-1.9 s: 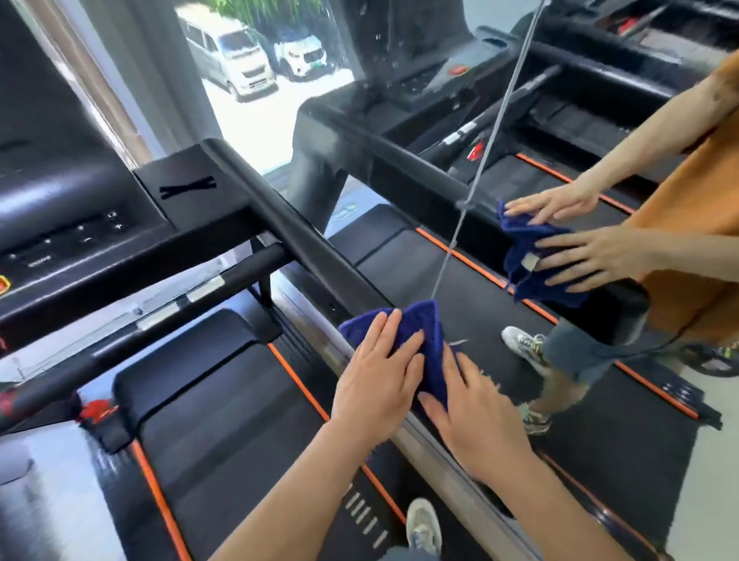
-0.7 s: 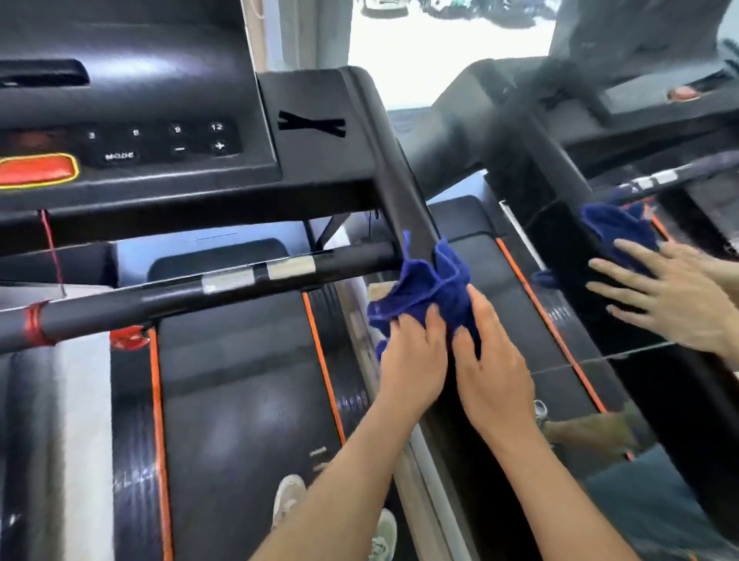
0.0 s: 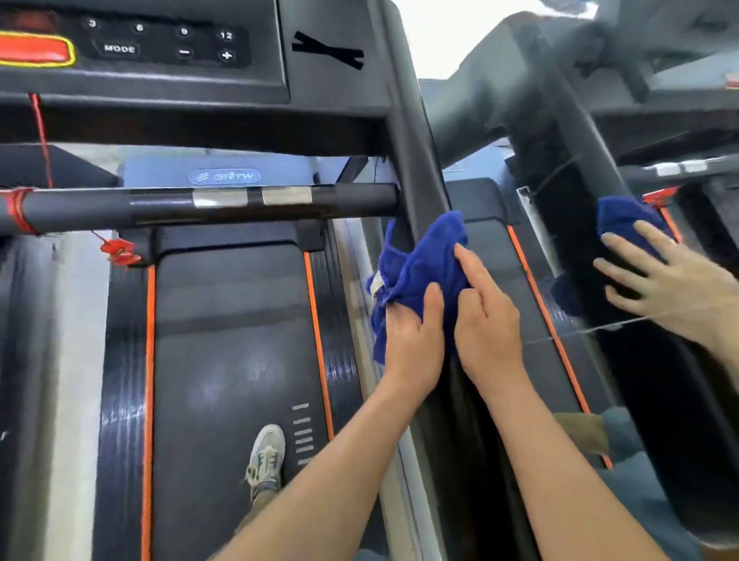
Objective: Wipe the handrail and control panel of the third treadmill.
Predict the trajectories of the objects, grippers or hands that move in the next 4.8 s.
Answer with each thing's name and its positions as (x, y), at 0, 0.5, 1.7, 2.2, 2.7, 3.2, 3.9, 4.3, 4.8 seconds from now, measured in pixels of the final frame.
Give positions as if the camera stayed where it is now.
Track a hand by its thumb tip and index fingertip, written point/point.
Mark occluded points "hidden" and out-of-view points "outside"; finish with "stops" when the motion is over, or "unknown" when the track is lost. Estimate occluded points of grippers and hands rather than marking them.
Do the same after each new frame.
blue towel: (420, 275) (447, 365) outside outside (448, 441) (411, 249) (422, 246) (401, 139) (409, 131)
left hand: (438, 281)/(431, 282) (477, 383)/(442, 372) outside outside (383, 392)/(406, 370) (283, 207)/(287, 201) (328, 170)/(330, 182) (312, 170)/(314, 129) (392, 137)/(394, 160)
right hand: (466, 291)/(454, 245) (478, 380)/(481, 357) outside outside (431, 386)/(498, 341) (402, 180)/(429, 138) (444, 186)/(445, 208) (382, 149)/(456, 96) (386, 159)/(411, 131)

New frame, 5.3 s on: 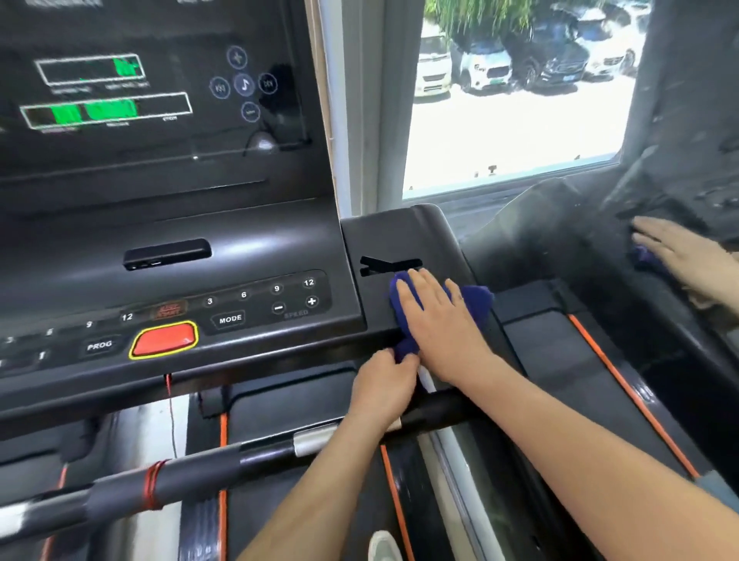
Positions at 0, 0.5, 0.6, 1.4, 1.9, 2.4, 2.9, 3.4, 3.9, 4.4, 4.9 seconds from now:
blue towel: (436, 310) (424, 388) (412, 399) (65, 489) outside outside outside hidden hidden hidden hidden
left hand: (415, 350)/(413, 367) (392, 404)/(403, 379) (386, 421)/(398, 398) outside outside outside outside outside outside outside unknown
right hand: (421, 334)/(408, 278) (420, 398)/(424, 387) (397, 418)/(396, 399) (2, 509)/(42, 494) outside outside outside unknown

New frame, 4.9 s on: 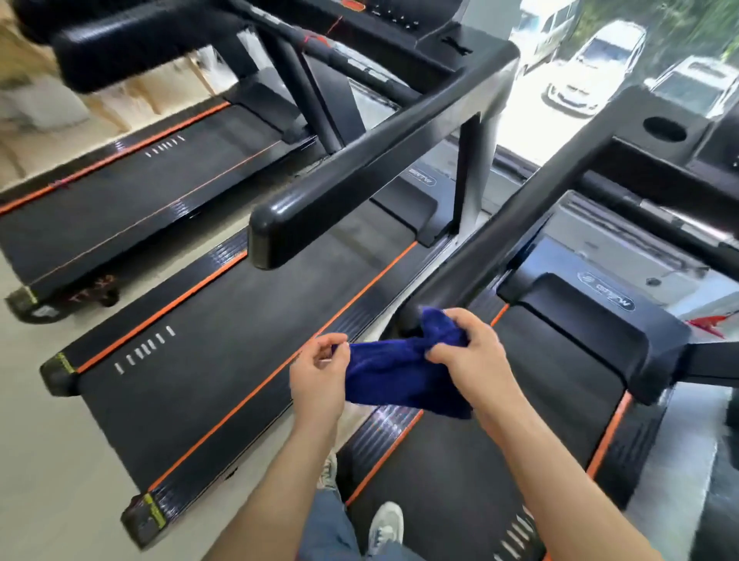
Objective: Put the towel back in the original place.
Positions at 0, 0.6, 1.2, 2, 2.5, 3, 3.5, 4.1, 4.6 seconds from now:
blue towel: (404, 371) (29, 373) outside outside outside outside outside outside outside
left hand: (344, 347)/(349, 340) (52, 324)/(35, 293) outside outside outside outside outside outside outside
right hand: (432, 354)/(423, 324) (47, 382)/outside outside outside outside outside outside outside outside

